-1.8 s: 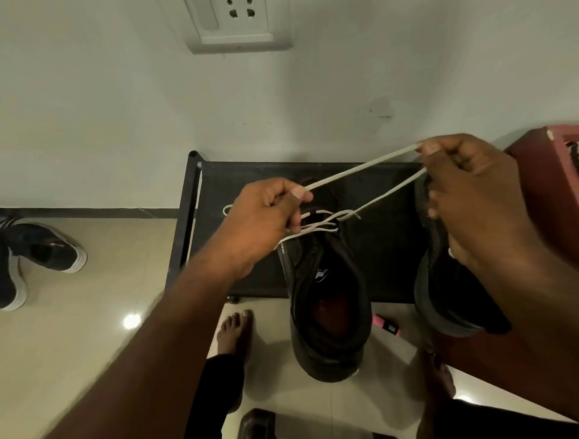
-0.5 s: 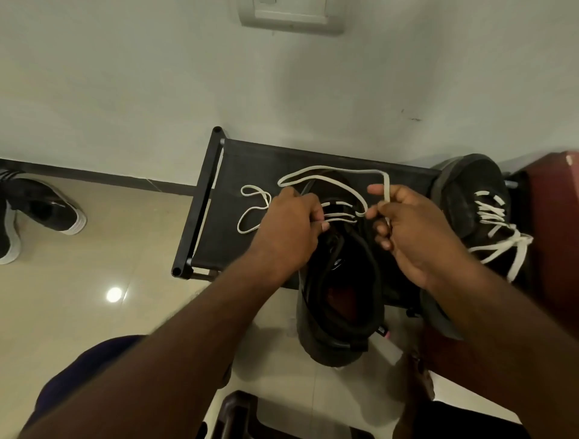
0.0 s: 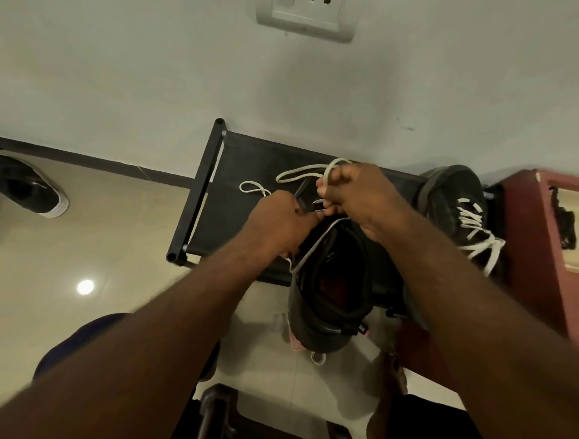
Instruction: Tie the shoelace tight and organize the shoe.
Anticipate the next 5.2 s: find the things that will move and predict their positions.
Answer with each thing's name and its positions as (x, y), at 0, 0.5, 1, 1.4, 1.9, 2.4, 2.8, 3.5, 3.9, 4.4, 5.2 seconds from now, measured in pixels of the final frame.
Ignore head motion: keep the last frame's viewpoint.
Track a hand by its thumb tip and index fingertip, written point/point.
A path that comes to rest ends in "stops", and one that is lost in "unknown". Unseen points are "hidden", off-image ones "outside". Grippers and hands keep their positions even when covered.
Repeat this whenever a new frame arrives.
white shoelace: (315, 186) (309, 181) (313, 178) (312, 180) (312, 178) (310, 182) (305, 193) (326, 202) (334, 201) stops
left hand: (320, 212)/(307, 226) (317, 208)/(306, 219) (312, 212)/(307, 228) (312, 207)/(308, 216) (307, 210)/(309, 213) (312, 229)/(308, 227) (314, 233)/(299, 216) (303, 218)/(323, 210) (313, 221)/(332, 217) (316, 214)/(323, 217) (321, 208)/(314, 217)
right hand: (320, 188)/(320, 187) (314, 198)/(322, 198) (316, 197)/(317, 194) (317, 204)/(322, 207) (316, 206)/(320, 206) (317, 207)/(317, 204) (312, 209)/(312, 208) (338, 249)/(333, 221) (344, 234)/(340, 237) (372, 196)/(373, 186) (366, 198)/(361, 207)

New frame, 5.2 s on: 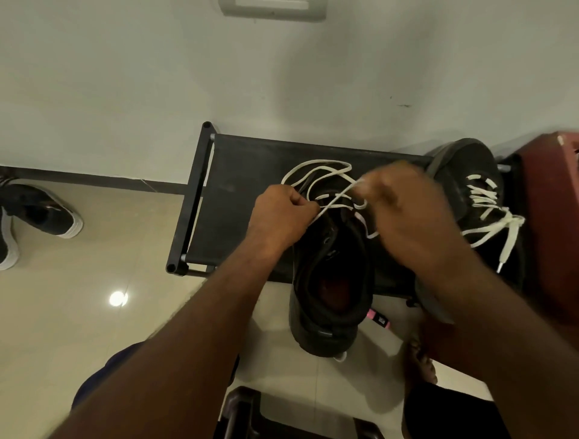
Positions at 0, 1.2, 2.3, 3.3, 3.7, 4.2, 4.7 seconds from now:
white shoelace: (331, 196) (310, 178) (317, 199) (335, 202) (332, 194) (327, 188) (320, 202)
left hand: (317, 202)/(310, 213) (303, 199)/(304, 211) (278, 148)/(286, 148) (324, 214)/(328, 214) (328, 197)/(325, 201) (311, 152)/(322, 161) (195, 137)/(221, 135)
right hand: (360, 188)/(356, 198) (300, 213)/(306, 199) (344, 177)/(341, 174) (355, 160)/(340, 161) (337, 175)/(332, 183) (351, 174)/(346, 184) (364, 163)/(359, 170)

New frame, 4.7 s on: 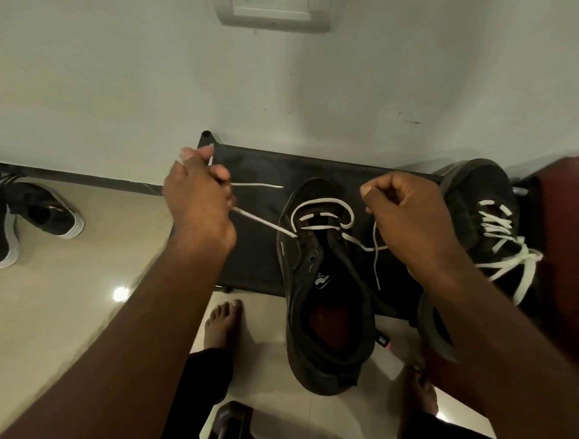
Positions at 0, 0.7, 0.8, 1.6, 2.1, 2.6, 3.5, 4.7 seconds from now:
black sneaker: (326, 288) (326, 288) (326, 288) (326, 288) (323, 268) (323, 267) (322, 267) hidden
white shoelace: (318, 223) (321, 220) (323, 220) (321, 226) (332, 212) (330, 212) (329, 211) hidden
left hand: (186, 151)/(215, 149) (313, 236)/(295, 246) (312, 236)/(300, 249) (298, 221)/(280, 244) (305, 205)/(304, 222) (308, 208)/(314, 218) (310, 215)/(313, 224) unknown
right hand: (367, 184)/(361, 191) (360, 210)/(346, 215) (353, 214)/(347, 221) (341, 231)/(347, 238) (359, 215)/(362, 230) (351, 216)/(350, 224) (354, 219)/(343, 220) unknown

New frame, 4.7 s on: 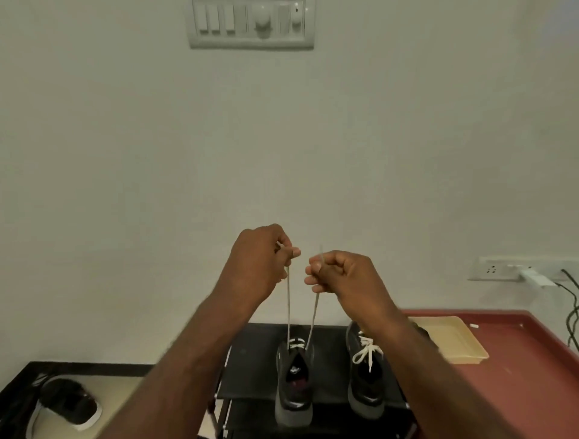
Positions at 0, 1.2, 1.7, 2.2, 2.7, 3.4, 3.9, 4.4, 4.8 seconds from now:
black sneaker: (295, 378) (295, 378) (295, 378) (295, 378) (286, 338) (292, 362) (292, 362) (292, 362) (295, 366)
white shoelace: (300, 321) (299, 282) (299, 281) (299, 271) (294, 272) (292, 279) (290, 305) (295, 340) (297, 344)
left hand: (294, 243)/(289, 249) (308, 196)/(309, 197) (307, 188)/(308, 190) (297, 179)/(302, 175) (288, 180)/(296, 176) (290, 186)/(291, 196) (263, 195)/(263, 193) (274, 347)/(268, 345) (288, 348)/(289, 352)
right hand: (317, 262)/(309, 262) (310, 203)/(294, 210) (308, 197)/(302, 202) (309, 174)/(306, 176) (297, 165)/(294, 165) (294, 181)/(291, 183) (320, 201)/(317, 203) (319, 346)/(312, 345) (307, 350)/(308, 353)

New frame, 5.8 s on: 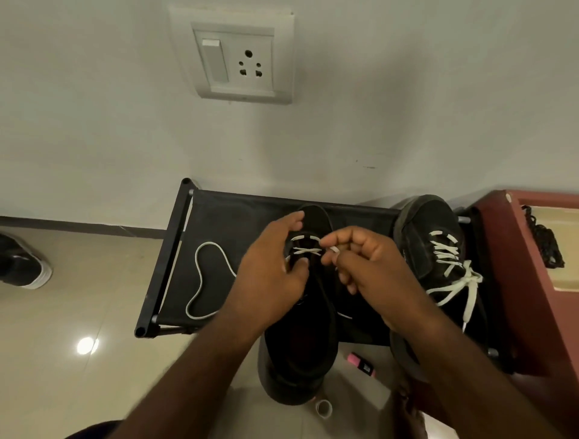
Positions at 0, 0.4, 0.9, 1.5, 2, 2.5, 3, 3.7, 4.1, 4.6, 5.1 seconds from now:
white shoelace: (307, 250) (298, 247) (308, 254) (300, 244) (296, 241) (292, 241) (287, 240) (290, 245) (285, 243) (280, 239) (288, 250)
left hand: (305, 258)/(301, 210) (245, 219)/(257, 205) (301, 227)/(307, 261) (303, 260)/(301, 258) (305, 272)/(299, 263) (301, 273)/(291, 263) (289, 269)/(284, 264) (293, 270)/(288, 266) (284, 266)/(281, 268) (302, 288)/(288, 277) (290, 285)/(284, 284)
right hand: (332, 252)/(321, 244) (339, 244)/(328, 243) (321, 249)/(302, 243) (398, 214)/(388, 204) (315, 241)/(306, 250) (303, 245)/(296, 241) (295, 245)/(295, 243) (290, 251)/(295, 247) (290, 243)/(294, 248) (296, 253)/(300, 249) (291, 245)/(303, 252)

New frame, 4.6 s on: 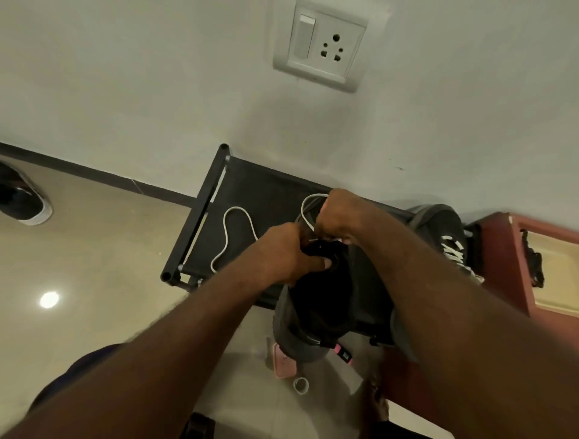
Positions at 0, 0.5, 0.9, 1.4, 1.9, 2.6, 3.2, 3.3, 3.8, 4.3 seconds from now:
white shoelace: (309, 217) (318, 227) (328, 228) (329, 230) (328, 230) (334, 226) (335, 223) (332, 224) (325, 231) (321, 231)
left hand: (330, 261)/(319, 249) (319, 258)/(312, 255) (330, 246)/(311, 258) (323, 245)/(315, 256) (322, 243)/(313, 256) (330, 242)/(329, 241) (326, 222)/(328, 232) (325, 212)/(332, 220) (316, 229)/(309, 238) (307, 246)/(297, 242)
right hand: (322, 232)/(326, 229) (322, 223)/(331, 231) (330, 273)/(336, 244) (336, 258)/(331, 231) (333, 259)/(325, 235) (331, 257)/(328, 236) (333, 256)/(323, 236) (332, 256)/(324, 235) (331, 257)/(337, 224) (333, 256)/(335, 226)

